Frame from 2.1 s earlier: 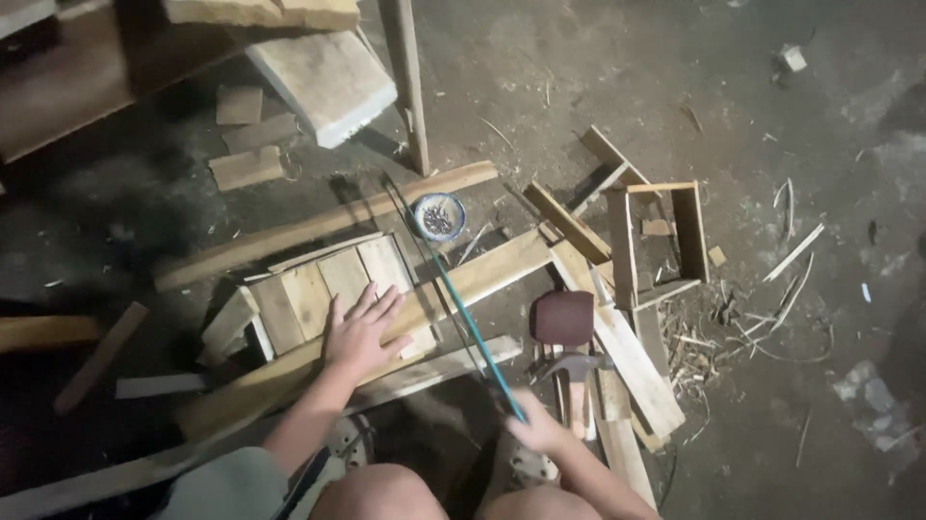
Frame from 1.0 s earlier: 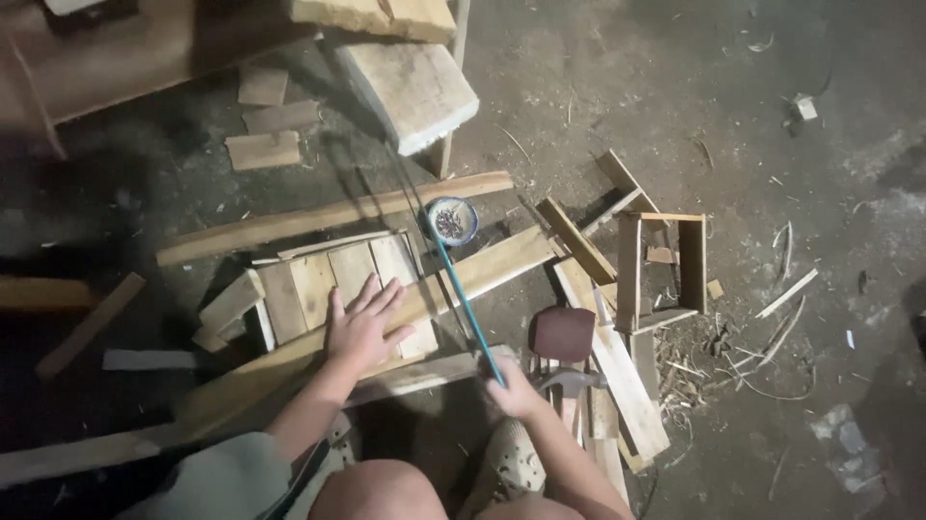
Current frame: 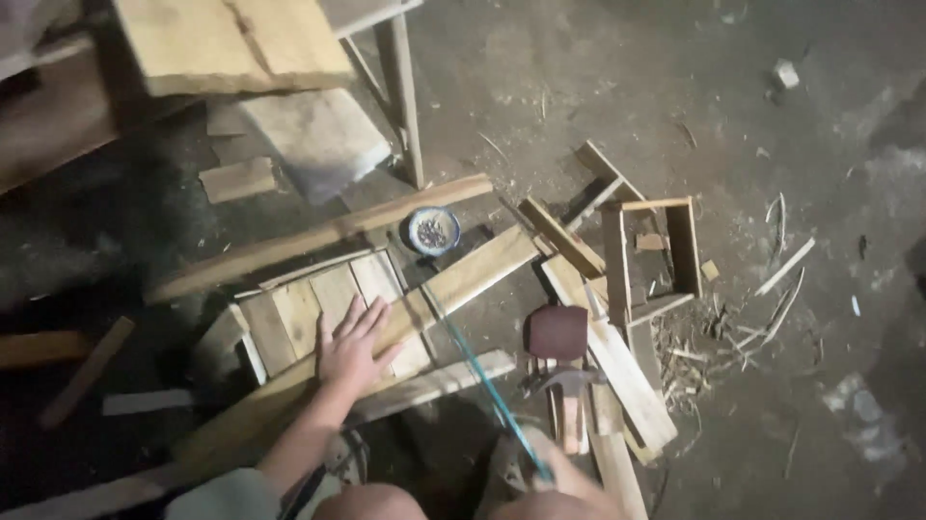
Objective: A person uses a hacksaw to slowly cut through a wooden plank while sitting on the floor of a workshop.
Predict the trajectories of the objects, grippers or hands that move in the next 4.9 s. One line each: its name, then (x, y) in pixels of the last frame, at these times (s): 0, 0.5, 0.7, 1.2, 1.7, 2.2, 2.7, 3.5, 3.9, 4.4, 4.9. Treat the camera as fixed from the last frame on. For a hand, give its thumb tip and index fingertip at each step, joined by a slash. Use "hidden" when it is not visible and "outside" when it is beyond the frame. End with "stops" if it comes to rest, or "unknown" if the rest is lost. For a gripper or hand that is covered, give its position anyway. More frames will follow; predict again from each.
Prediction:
teal hacksaw: (470, 358) (426, 288) (465, 366) (455, 342) (464, 354) (466, 363) (451, 329) (464, 349) (469, 296) stops
long thin wooden plank: (362, 344) (367, 349) (362, 352) (349, 337) (355, 344) (347, 345) (350, 348) (347, 345) (363, 351) (370, 357) (350, 371)
left hand: (402, 336)/(386, 298) (401, 347)/(387, 305) (400, 350)/(386, 309) (398, 337)/(385, 296) (395, 318)/(369, 284) (396, 316)/(379, 282) (398, 316)/(386, 285) (396, 319)/(384, 289) (411, 327)/(391, 291) (429, 371)/(432, 330) (409, 372)/(424, 338)
right hand: (519, 445)/(508, 434) (492, 417)/(492, 414) (527, 480)/(525, 459) (520, 468)/(522, 463) (532, 498)/(527, 484) (522, 492)/(515, 473) (491, 456)/(496, 458) (517, 483)/(511, 475) (489, 430)/(486, 417) (484, 431)/(486, 427) (487, 442)/(487, 437)

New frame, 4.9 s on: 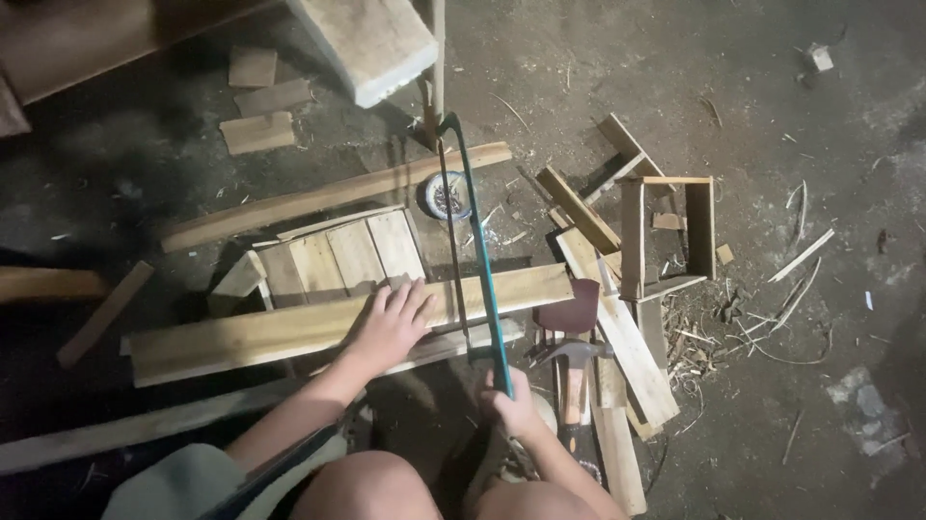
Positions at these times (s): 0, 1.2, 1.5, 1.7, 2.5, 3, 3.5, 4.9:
teal hacksaw: (477, 257) (520, 232) (501, 251) (471, 254) (470, 245) (458, 248) (451, 246) (461, 266)
long thin wooden plank: (356, 321) (367, 325) (354, 317) (353, 306) (371, 301) (371, 302) (370, 299) (355, 307)
left hand: (415, 326)/(432, 293) (399, 315)/(409, 301) (393, 291)/(407, 282) (401, 270)/(401, 264) (427, 300)/(420, 258) (425, 299)/(416, 258) (427, 299)/(413, 258) (421, 302)/(408, 260)
right hand: (490, 398)/(490, 393) (514, 390)/(521, 386) (509, 402)/(514, 397) (498, 409)/(501, 400) (481, 387)/(489, 388) (477, 387)/(486, 384) (479, 377)/(487, 376) (497, 406)/(494, 395)

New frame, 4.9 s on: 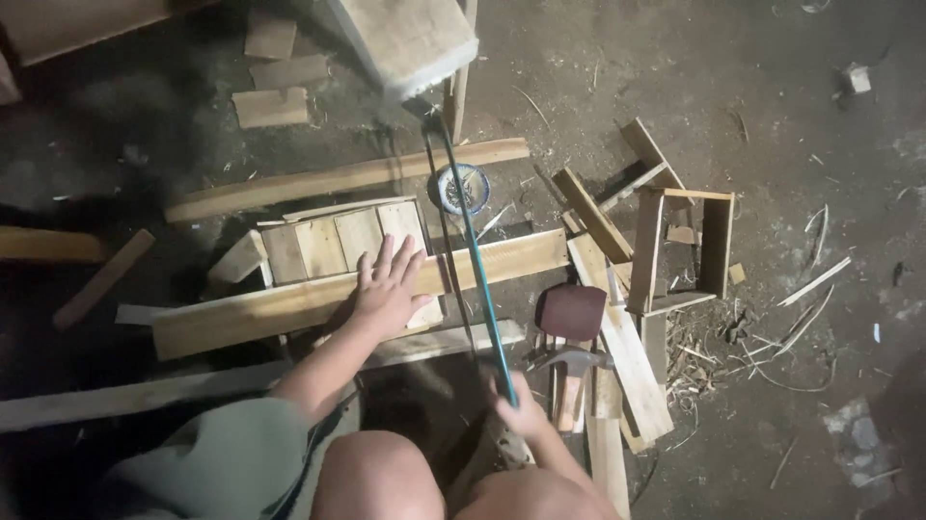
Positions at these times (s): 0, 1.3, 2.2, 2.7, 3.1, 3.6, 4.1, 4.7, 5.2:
teal hacksaw: (472, 260) (483, 295) (480, 271) (468, 232) (466, 251) (475, 284) (473, 279) (467, 244) (474, 260)
right hand: (494, 404)/(492, 392) (516, 428)/(512, 410) (505, 404)/(503, 397) (491, 370)/(492, 367) (499, 389)/(494, 384) (508, 415)/(508, 411) (503, 408)/(507, 409) (496, 378)/(492, 373) (494, 393)/(496, 394)

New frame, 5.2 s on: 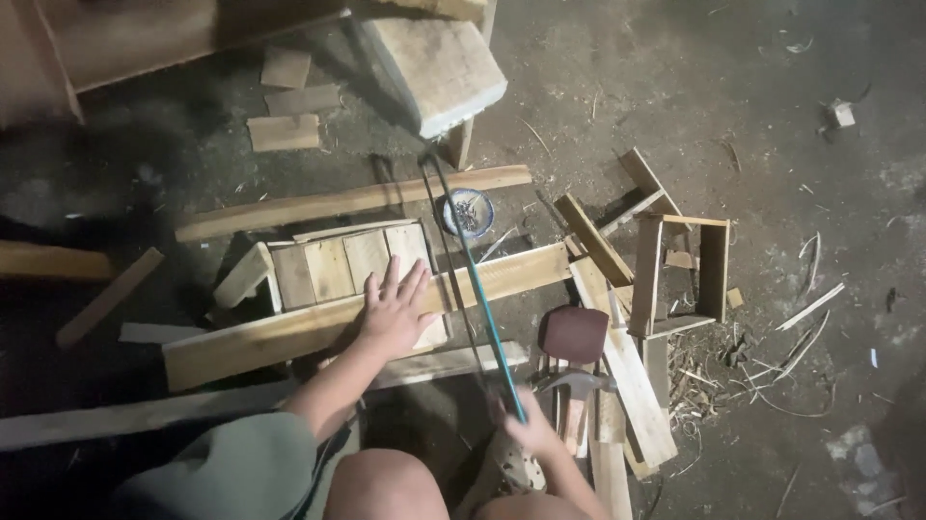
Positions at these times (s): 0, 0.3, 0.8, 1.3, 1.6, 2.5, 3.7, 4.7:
teal hacksaw: (475, 286) (475, 308) (479, 313) (483, 293) (474, 288) (474, 324) (473, 311) (469, 321)
right hand: (496, 419)/(498, 421) (500, 446)/(499, 439) (502, 443)/(503, 432) (510, 436)/(506, 416) (505, 423)/(504, 407) (511, 463)/(509, 435) (505, 444)/(506, 435) (504, 453)/(503, 441)

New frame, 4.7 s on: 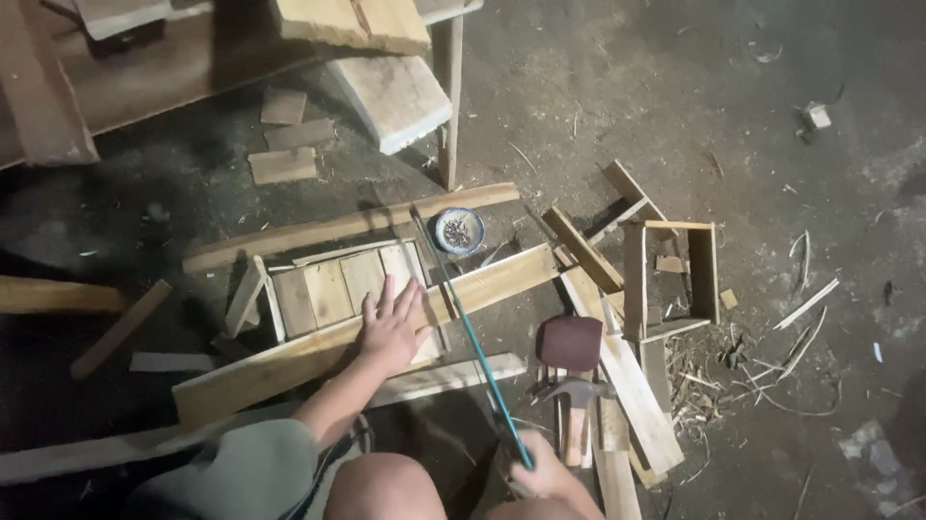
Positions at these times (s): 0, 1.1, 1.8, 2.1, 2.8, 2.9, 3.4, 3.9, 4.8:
teal hacksaw: (470, 335) (480, 337) (475, 327) (470, 307) (471, 314) (447, 267) (452, 282) (458, 287) (483, 335)
right hand: (513, 463)/(511, 452) (529, 469)/(526, 462) (535, 460)/(534, 459) (528, 436)/(534, 437) (520, 437)/(520, 437) (500, 399)/(500, 399) (508, 412)/(500, 399) (508, 418)/(507, 408) (518, 469)/(519, 467)

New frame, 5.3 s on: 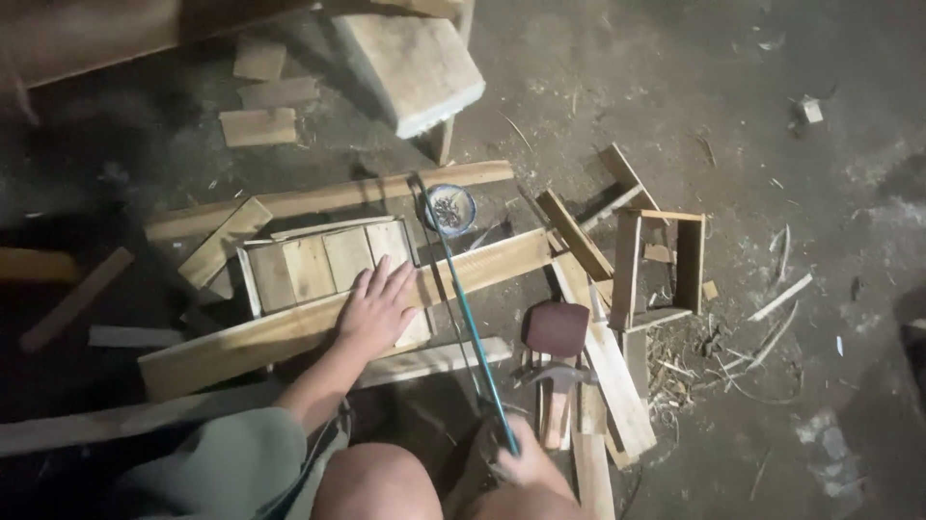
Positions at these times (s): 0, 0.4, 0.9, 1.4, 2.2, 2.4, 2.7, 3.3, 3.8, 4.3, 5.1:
teal hacksaw: (464, 311) (473, 314) (508, 301) (534, 296) (520, 296) (516, 296) (515, 301) (518, 306) (525, 298) (520, 292) (519, 293)
left hand: (416, 313)/(410, 273) (416, 317)/(411, 274) (416, 305)/(409, 276) (416, 301)/(406, 276) (415, 311)/(413, 280) (414, 317)/(415, 285) (425, 322)/(429, 280) (436, 308)/(417, 281) (432, 310)/(427, 296) (428, 308)/(438, 290) (431, 315)/(421, 278)
right hand: (502, 454)/(499, 433) (514, 453)/(508, 441) (522, 453)/(530, 448) (534, 452)/(543, 443) (526, 456)/(536, 448) (525, 456)/(536, 449) (524, 455)/(538, 451) (528, 460)/(539, 454) stops

